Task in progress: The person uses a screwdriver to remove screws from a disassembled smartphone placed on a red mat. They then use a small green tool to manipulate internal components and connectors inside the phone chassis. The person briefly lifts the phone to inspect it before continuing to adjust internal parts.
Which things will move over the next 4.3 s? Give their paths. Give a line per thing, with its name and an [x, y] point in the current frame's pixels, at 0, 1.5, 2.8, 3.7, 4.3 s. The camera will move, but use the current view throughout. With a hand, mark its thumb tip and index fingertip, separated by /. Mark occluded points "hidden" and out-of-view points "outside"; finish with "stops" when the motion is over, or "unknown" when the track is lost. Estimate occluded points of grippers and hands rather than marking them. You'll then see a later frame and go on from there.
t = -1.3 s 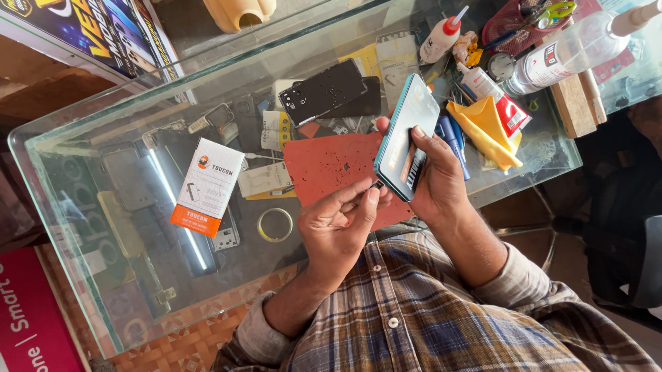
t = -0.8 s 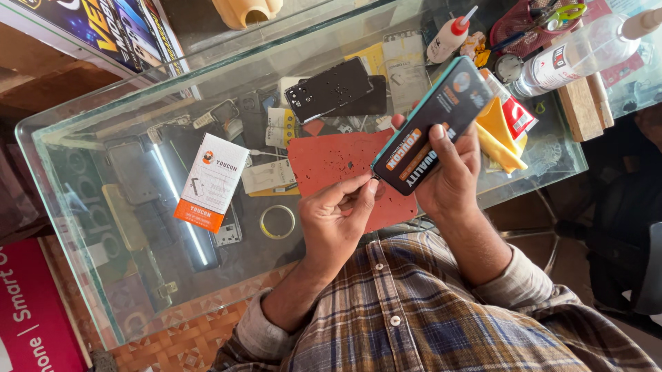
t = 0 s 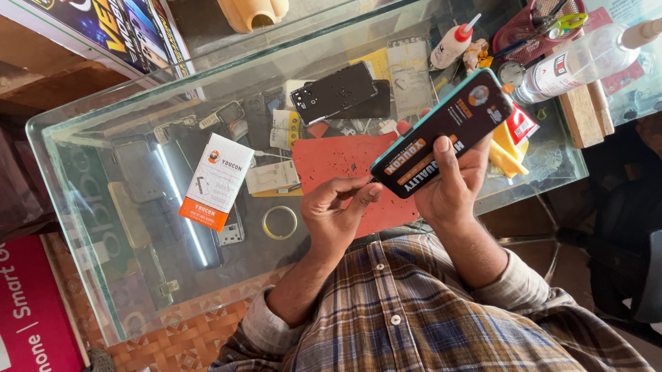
teal smartphone with open back: [442, 133] [435, 133] [406, 158] [370, 159] [366, 156]
red work mat: [339, 167] [339, 167] [339, 167] [351, 189] [355, 185]
left hand: [375, 191]/[367, 180] [376, 191]/[369, 180] [383, 208]/[386, 181] [363, 199]/[344, 156] [354, 184]/[348, 153]
right hand: [443, 141]/[464, 107] [442, 132]/[442, 108] [413, 152]/[399, 134] [359, 188]/[345, 168] [366, 181]/[358, 152]

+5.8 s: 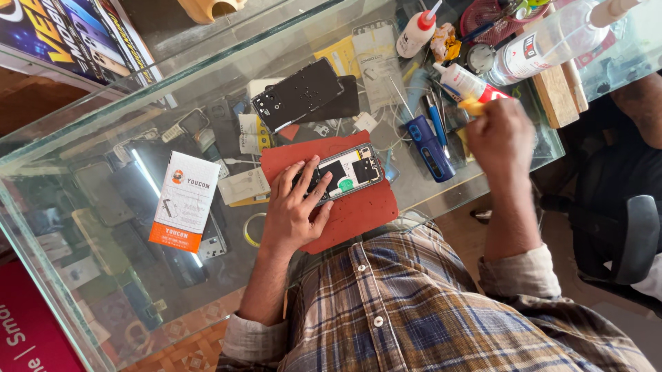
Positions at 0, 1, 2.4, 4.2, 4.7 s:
teal smartphone with open back: [339, 175] [357, 187] [359, 188] [344, 183] [338, 183]
yellow cloth: [474, 107] [504, 95] [487, 141] [501, 150] [501, 150]
left hand: [330, 203]/[328, 176] [341, 212]/[340, 189] [376, 247]/[372, 233] [339, 213]/[316, 175] [331, 210]/[291, 170]
right hand: [484, 114]/[487, 107] [501, 128]/[508, 105] [481, 163]/[478, 141] unknown

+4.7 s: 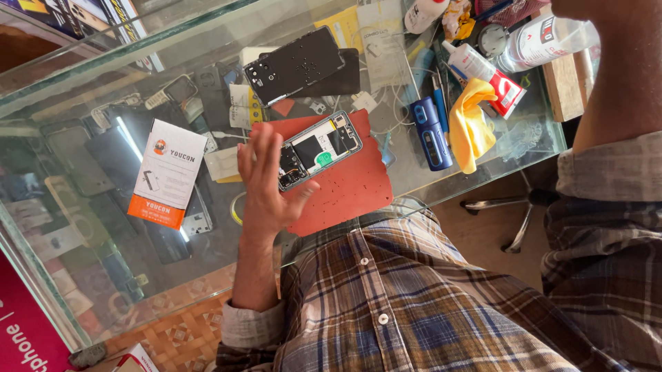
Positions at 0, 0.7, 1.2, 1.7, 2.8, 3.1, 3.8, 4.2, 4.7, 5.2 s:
teal smartphone with open back: [316, 151] [302, 152] [257, 169] [277, 173] [299, 193] [299, 193] [299, 193] [311, 186] [325, 191] [327, 190]
red work mat: [326, 178] [319, 176] [278, 181] [300, 181] [318, 201] [327, 201] stops
yellow cloth: [471, 125] [471, 125] [471, 125] [471, 125] [471, 125] [458, 150] [468, 143] [478, 151] stops
green screwdriver: hidden [504, 98] [483, 123] [414, 159] [479, 127] [463, 145] [472, 131] [372, 158] [364, 189] [417, 154]
black phone panel holding screws: [294, 65] [294, 65] [294, 65] [294, 65] [294, 65] [294, 65] [308, 72] [307, 78] [292, 122] [281, 125]
left hand: [308, 176]/[273, 135] [246, 139]/[246, 137] [201, 163]/[201, 159] [226, 157]/[227, 153] [251, 161]/[252, 157] [259, 159]/[260, 156] [299, 122]/[253, 51] [290, 119]/[262, 56] [273, 150]/[261, 103] [291, 142]/[290, 141]

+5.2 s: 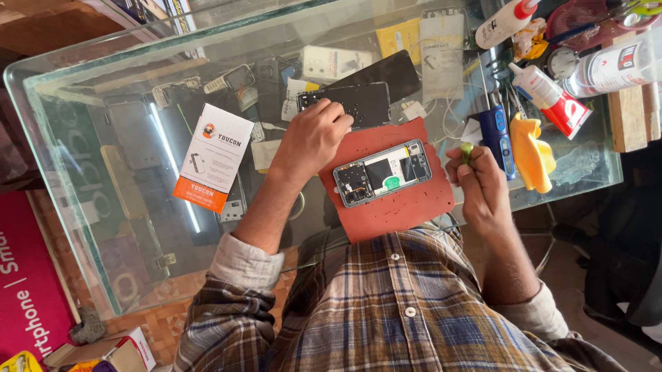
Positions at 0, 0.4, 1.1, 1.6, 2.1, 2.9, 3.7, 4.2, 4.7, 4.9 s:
green screwdriver: [465, 153] [453, 169] [431, 202] [424, 212] [417, 206] [398, 199] stops
left hand: [343, 129]/[343, 128] [336, 128]/[336, 133] [353, 187]/[334, 174] [385, 207]/[366, 190] [383, 206]/[362, 190] [367, 201]/[362, 184] [364, 202]/[362, 186] [352, 196]/[346, 179] stops
right hand: [462, 165]/[452, 157] [449, 179]/[441, 170] [423, 209]/[445, 198] [413, 215]/[454, 218] [404, 209]/[438, 209] [393, 202]/[408, 197] stops

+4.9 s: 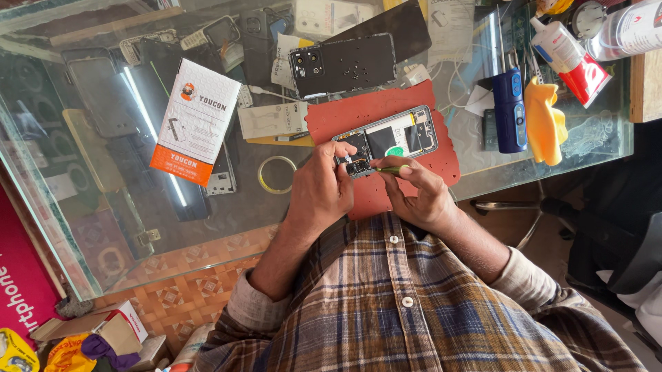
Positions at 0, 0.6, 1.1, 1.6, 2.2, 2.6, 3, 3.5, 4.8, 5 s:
green screwdriver: [390, 169] [390, 167] [399, 166] [402, 174] [394, 183] [391, 172] [390, 168] [388, 170] [385, 170] [381, 171]
left hand: [343, 167]/[340, 147] [376, 181]/[351, 143] [376, 182]/[365, 160] [375, 178]/[363, 174] [370, 178]/[361, 173] [372, 177]/[367, 166] [354, 178]/[366, 167] [359, 176]/[367, 167] [369, 175]/[359, 140] [369, 175]/[359, 141]
right hand: [385, 176]/[402, 167] [383, 172]/[398, 163] [389, 175]/[420, 162] [390, 180]/[426, 170] [381, 184]/[405, 181] [385, 176]/[402, 170] [387, 174]/[402, 164] [383, 173]/[399, 167] [375, 171]/[397, 164] [377, 175]/[384, 169]

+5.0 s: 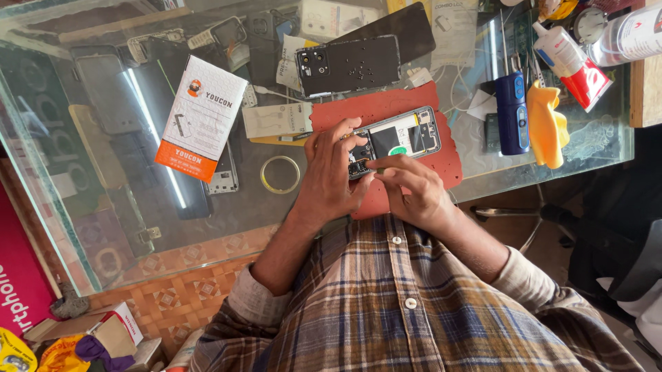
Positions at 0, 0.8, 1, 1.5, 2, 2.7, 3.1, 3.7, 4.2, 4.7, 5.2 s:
green screwdriver: [383, 172] [399, 161] [404, 158] [407, 149] [406, 137] [381, 149] [383, 144] [380, 138] [377, 139] [390, 133] [387, 133]
left hand: [370, 176]/[361, 140] [372, 175]/[362, 141] [372, 175]/[362, 141] [356, 171]/[360, 141] [349, 159]/[354, 136] [348, 155]/[353, 134] [342, 103]/[344, 92] [356, 87]/[355, 90] [345, 81]/[339, 79] [348, 139]/[328, 119] [354, 153]/[331, 136]
right hand: [379, 175]/[387, 169] [392, 167]/[416, 154] [395, 166]/[425, 151] [398, 156]/[430, 139] [396, 144]/[429, 126] [379, 156]/[394, 145] [372, 151]/[391, 140] [371, 145]/[385, 135] [371, 150]/[388, 134] [372, 144]/[397, 127] [375, 141]/[390, 127]

